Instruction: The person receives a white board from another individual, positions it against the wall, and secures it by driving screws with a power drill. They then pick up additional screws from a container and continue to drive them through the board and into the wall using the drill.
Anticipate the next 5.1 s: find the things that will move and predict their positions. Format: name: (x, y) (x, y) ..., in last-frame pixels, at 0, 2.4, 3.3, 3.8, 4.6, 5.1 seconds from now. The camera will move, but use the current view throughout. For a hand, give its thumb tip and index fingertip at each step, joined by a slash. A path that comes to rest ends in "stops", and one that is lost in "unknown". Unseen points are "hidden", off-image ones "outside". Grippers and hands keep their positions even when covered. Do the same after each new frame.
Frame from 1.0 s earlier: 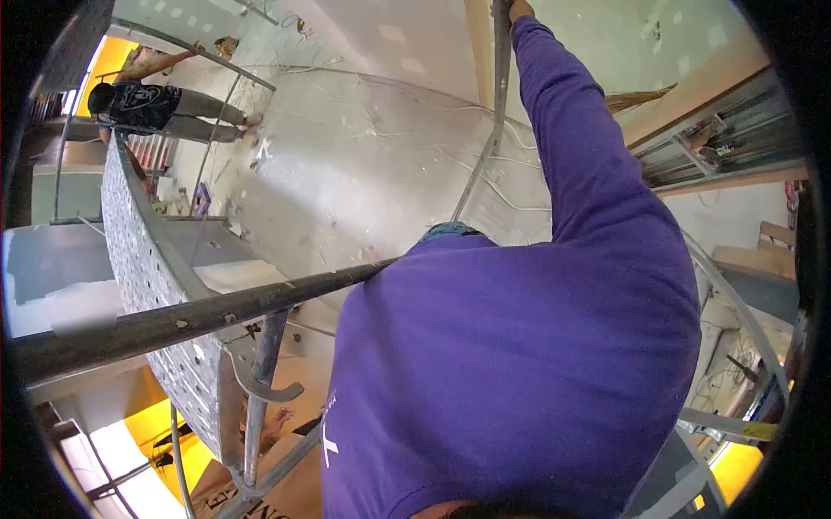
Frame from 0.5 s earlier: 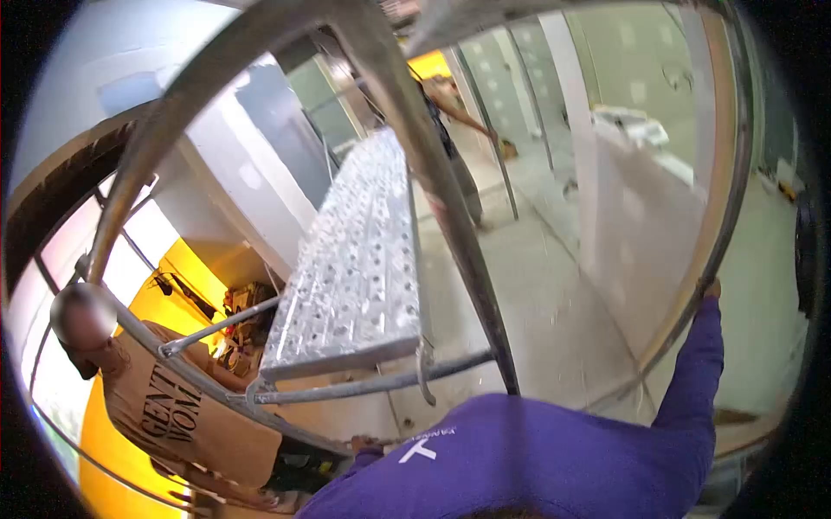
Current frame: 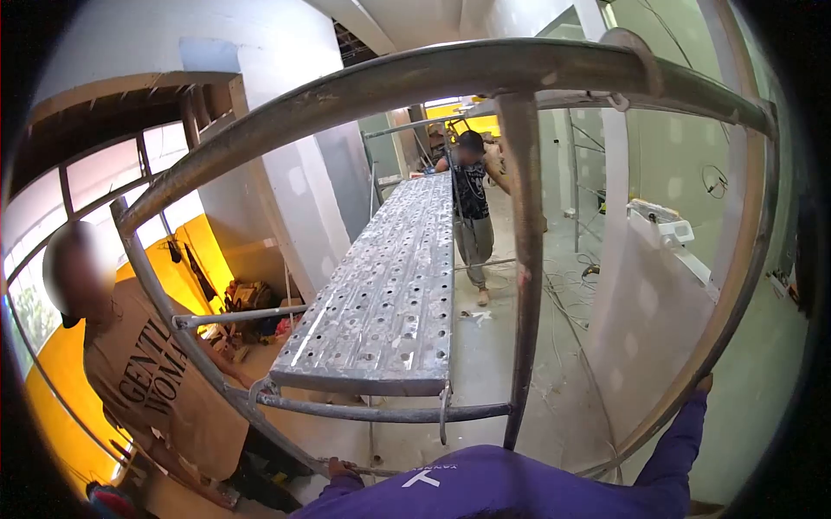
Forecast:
right hand: (702, 365)/(698, 368) (368, 66)/(392, 70) (355, 123)/(392, 146) (378, 151)/(424, 170) (354, 72)/(401, 70) (360, 73)/(404, 83)

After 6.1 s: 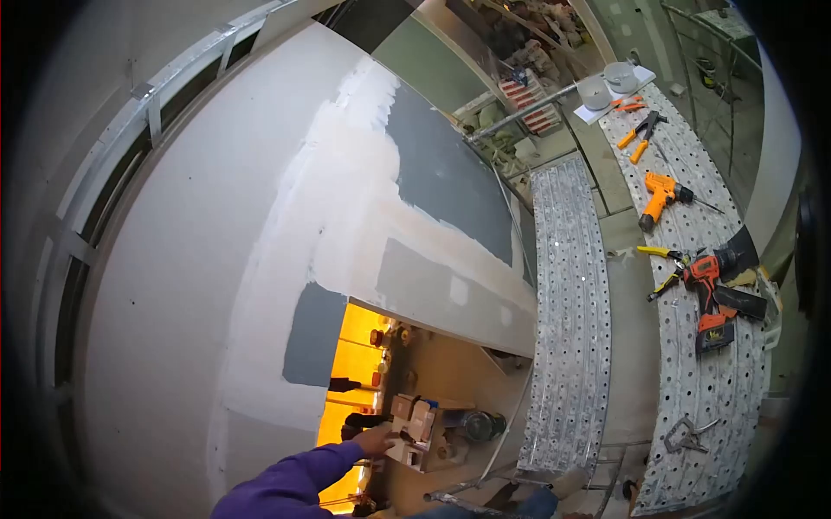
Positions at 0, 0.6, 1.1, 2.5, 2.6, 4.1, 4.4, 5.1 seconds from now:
left hand: (396, 447)/(397, 436) (385, 510)/(388, 512) (417, 475)/(422, 470) (323, 340)/(336, 334) (350, 307)/(363, 303) (403, 145)/(408, 150) (420, 166)/(423, 177) (425, 169)/(429, 178)
right hand: outside (556, 514)/(569, 511) (585, 506)/(596, 508) outside (581, 437)/(582, 442) (488, 46)/(501, 48) (541, 86)/(548, 90) (523, 90)/(521, 93)

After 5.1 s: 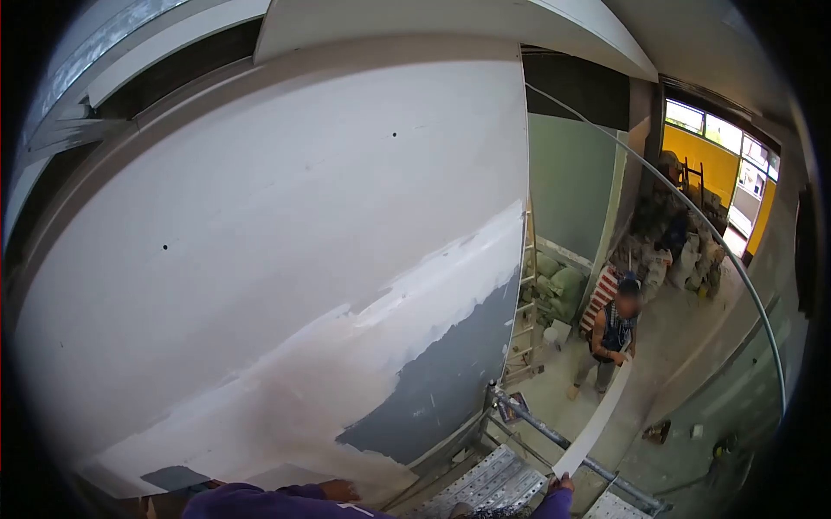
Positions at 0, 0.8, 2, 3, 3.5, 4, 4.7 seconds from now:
long white board strip: (601, 415) (550, 453) outside hidden hidden outside hidden
left hand: (359, 500)/(357, 497) (459, 474)/(449, 476) outside outside outside outside (123, 512)/(128, 504)
right hand: (569, 472)/(565, 468) (432, 511)/(429, 513) (419, 518)/(398, 501) outside/(142, 516) outside/(261, 515) outside/(371, 505) outside

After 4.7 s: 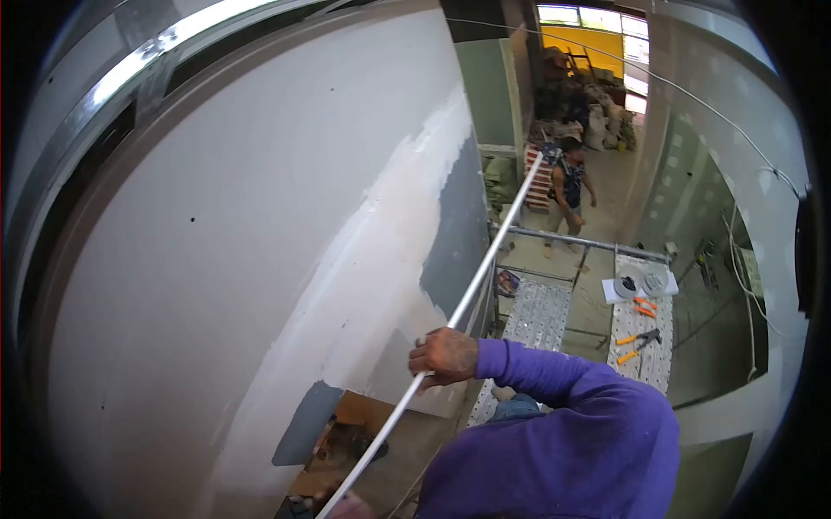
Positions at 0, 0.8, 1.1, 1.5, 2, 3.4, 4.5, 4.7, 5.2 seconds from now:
long white board strip: (441, 340) (382, 267) (354, 255) (327, 242) (340, 416) (485, 341) (505, 303) stops
left hand: (303, 483)/(301, 466) outside/(230, 518) unknown
right hand: (424, 391)/(423, 370) (421, 286)/(362, 253) unknown

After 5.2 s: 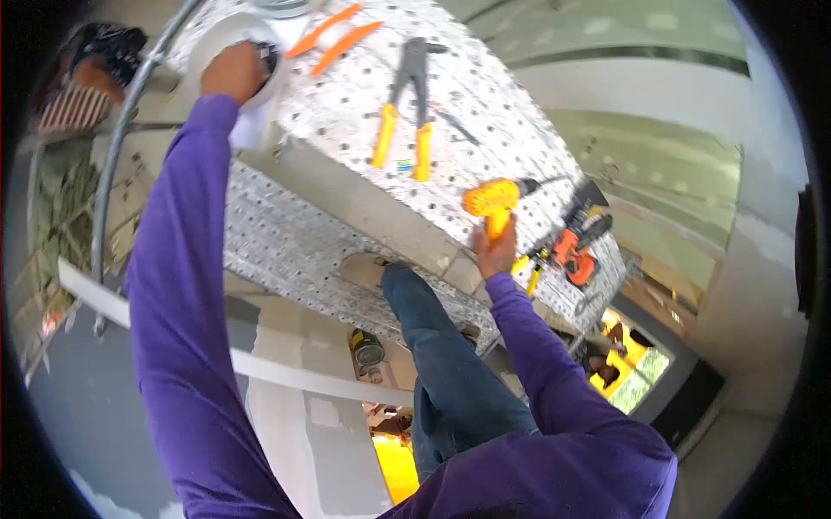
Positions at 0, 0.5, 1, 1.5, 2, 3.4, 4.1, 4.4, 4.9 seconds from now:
long white board strip: (253, 366) (253, 366) (253, 366) (253, 366) (253, 366) (397, 365) (434, 413) (421, 457) outside
yellow-orange cordless drill: (495, 202) (496, 199) (511, 224) (405, 440) (453, 492) (435, 512) outside outside outside
black screw: hidden hidden hidden (260, 447) outside (341, 484) outside outside hidden
left hand: (258, 66)/(252, 66) (236, 65)/(228, 63) (185, 103)/(184, 99) (267, 459)/(262, 452) outside (423, 413)/(405, 426) (472, 467)/(455, 487) (492, 492)/(478, 510) outside
right hand: (478, 230)/(513, 215) (481, 224)/(510, 209) (491, 248)/(513, 226) (400, 478)/(372, 467) (454, 518)/(438, 518) (445, 518)/(420, 507) outside outside outside

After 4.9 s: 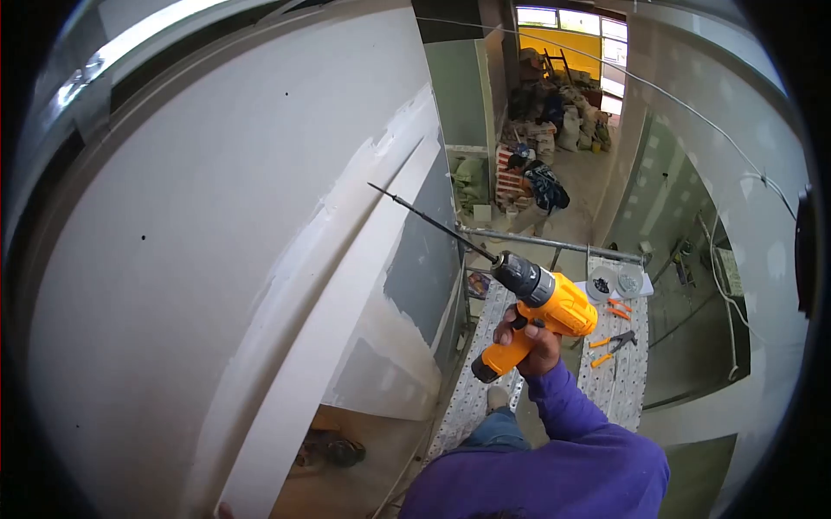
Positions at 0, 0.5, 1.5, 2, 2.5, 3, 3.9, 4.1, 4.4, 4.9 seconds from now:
long white board strip: (318, 344) (165, 304) hidden hidden hidden hidden hidden hidden hidden hidden
yellow-orange cordless drill: (551, 309) (558, 341) (546, 424) (540, 459) (534, 476) outside (532, 510) (536, 495) (534, 501) (526, 486)
black screw: (375, 187) (380, 110) (320, 115) (301, 154) (221, 151) (38, 293) (78, 277) (107, 272) (89, 278) (119, 290)
right hand: (532, 328)/(517, 306) (527, 360)/(525, 308) (509, 441)/(511, 381) (502, 475)/(507, 422) (500, 492)/(493, 434) outside/(440, 504) outside/(473, 487) (491, 514)/(482, 470) outside/(476, 481) (475, 509)/(470, 468)

